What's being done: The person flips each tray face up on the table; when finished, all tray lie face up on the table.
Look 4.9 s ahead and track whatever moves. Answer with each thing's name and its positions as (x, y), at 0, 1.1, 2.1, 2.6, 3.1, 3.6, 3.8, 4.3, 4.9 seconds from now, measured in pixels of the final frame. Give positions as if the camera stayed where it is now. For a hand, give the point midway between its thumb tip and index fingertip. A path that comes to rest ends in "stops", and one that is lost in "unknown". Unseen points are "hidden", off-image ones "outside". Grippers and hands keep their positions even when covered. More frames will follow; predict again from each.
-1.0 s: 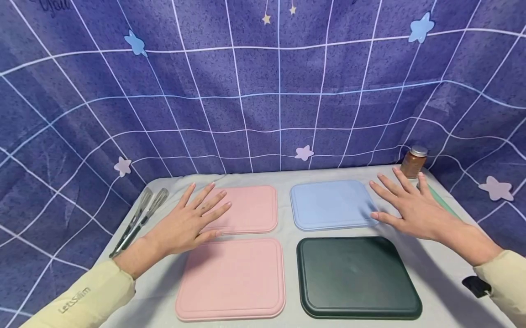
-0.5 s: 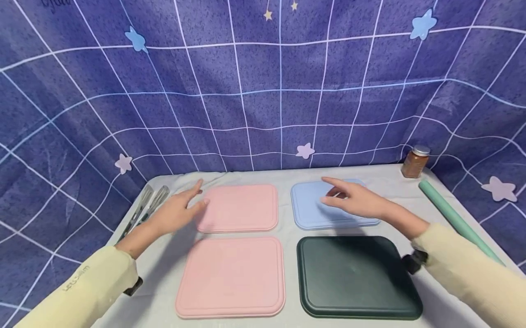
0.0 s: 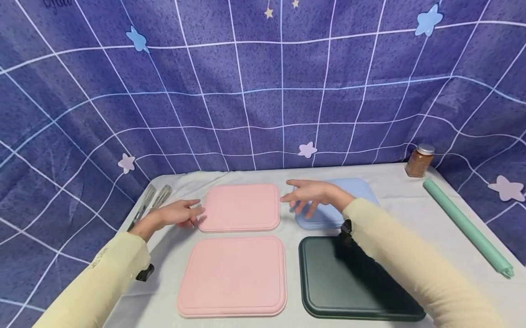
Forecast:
pink plastic tray: (242, 208) (242, 208) (240, 204) (238, 199) (237, 195) stops
left hand: (196, 204) (200, 212) (197, 205) (195, 196) (196, 189) (196, 187) (196, 187) (198, 182) (202, 180)
right hand: (279, 189) (266, 203) (270, 206) (269, 202) (268, 201) (268, 202) (263, 186) (213, 158) (204, 168)

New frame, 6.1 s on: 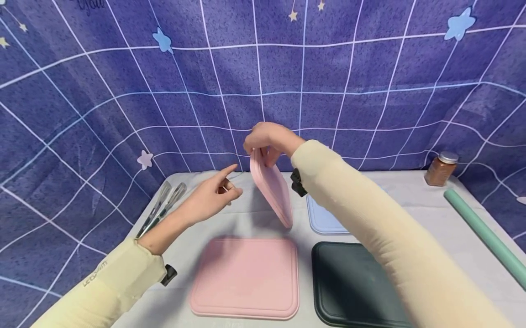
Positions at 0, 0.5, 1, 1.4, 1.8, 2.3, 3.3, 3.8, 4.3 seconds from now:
pink plastic tray: (271, 188) (287, 178) (277, 177) (277, 177) (272, 176) (265, 184) (259, 193) (256, 202) (255, 207)
left hand: (234, 176) (226, 188) (231, 194) (230, 195) (222, 188) (217, 188) (210, 198) (210, 205) (209, 212)
right hand: (247, 148) (277, 134) (296, 139) (304, 146) (303, 154) (304, 172) (296, 187) (293, 196) (290, 202)

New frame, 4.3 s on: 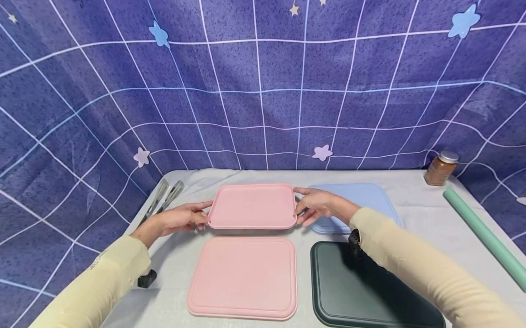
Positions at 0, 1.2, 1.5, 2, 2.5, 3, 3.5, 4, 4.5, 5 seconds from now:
left hand: (207, 211) (208, 213) (208, 213) (209, 213) (209, 212) (210, 212) (210, 213) (210, 212) (214, 192) (285, 194)
right hand: (289, 201) (288, 203) (287, 203) (286, 203) (286, 202) (287, 201) (287, 202) (288, 202) (317, 192) (393, 197)

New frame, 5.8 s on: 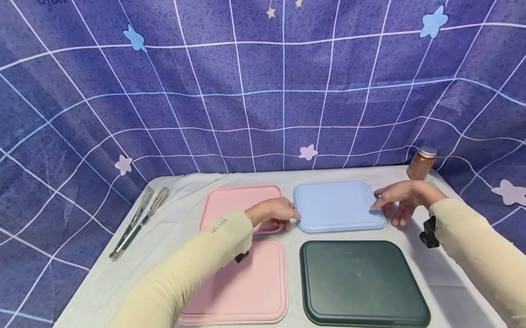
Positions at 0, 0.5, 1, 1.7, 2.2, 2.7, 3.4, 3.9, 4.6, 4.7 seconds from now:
light blue plastic tray: (339, 206) (338, 206) (336, 202) (331, 200) (329, 199) (329, 198) (329, 198) (331, 198) (358, 187) (358, 183)
left hand: (292, 217) (292, 213) (290, 206) (288, 197) (288, 193) (291, 192) (295, 189) (301, 187) (290, 197) (288, 198)
right hand: (368, 200) (367, 201) (368, 198) (364, 201) (360, 205) (319, 177) (290, 174) (296, 170) (325, 145) (330, 141)

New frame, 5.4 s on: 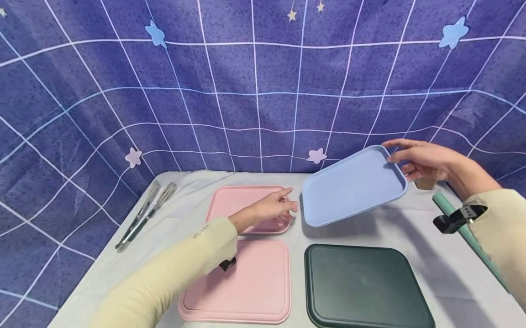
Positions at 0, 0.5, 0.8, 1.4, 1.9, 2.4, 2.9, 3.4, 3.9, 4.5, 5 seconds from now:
light blue plastic tray: (353, 186) (350, 191) (348, 191) (341, 201) (340, 206) (338, 208) stops
left hand: (289, 195) (291, 191) (289, 187) (286, 194) (288, 201) (288, 202) (289, 203) (289, 203) (293, 204) (269, 202) (225, 210)
right hand: (378, 153) (382, 169) (382, 174) (381, 196) (379, 200) (374, 204) (372, 206) stops

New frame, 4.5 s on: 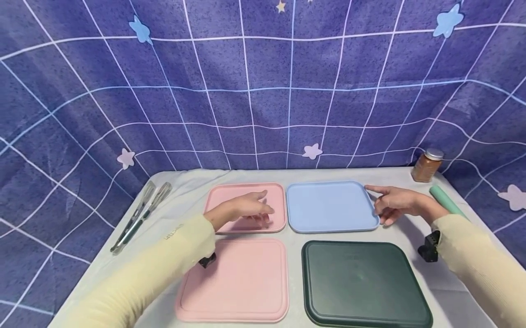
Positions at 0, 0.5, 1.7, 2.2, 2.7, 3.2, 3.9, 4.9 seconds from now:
pink plastic tray: (235, 280) (235, 280) (235, 280) (234, 279) (233, 278) (231, 273) (225, 262) (225, 256)
left hand: (264, 200) (219, 210) (181, 270) (178, 272) (176, 270) (176, 262) (172, 245) (174, 243)
right hand: (366, 200) (365, 198) (273, 262) (272, 277) (273, 279) (272, 272) (268, 261) (243, 232)

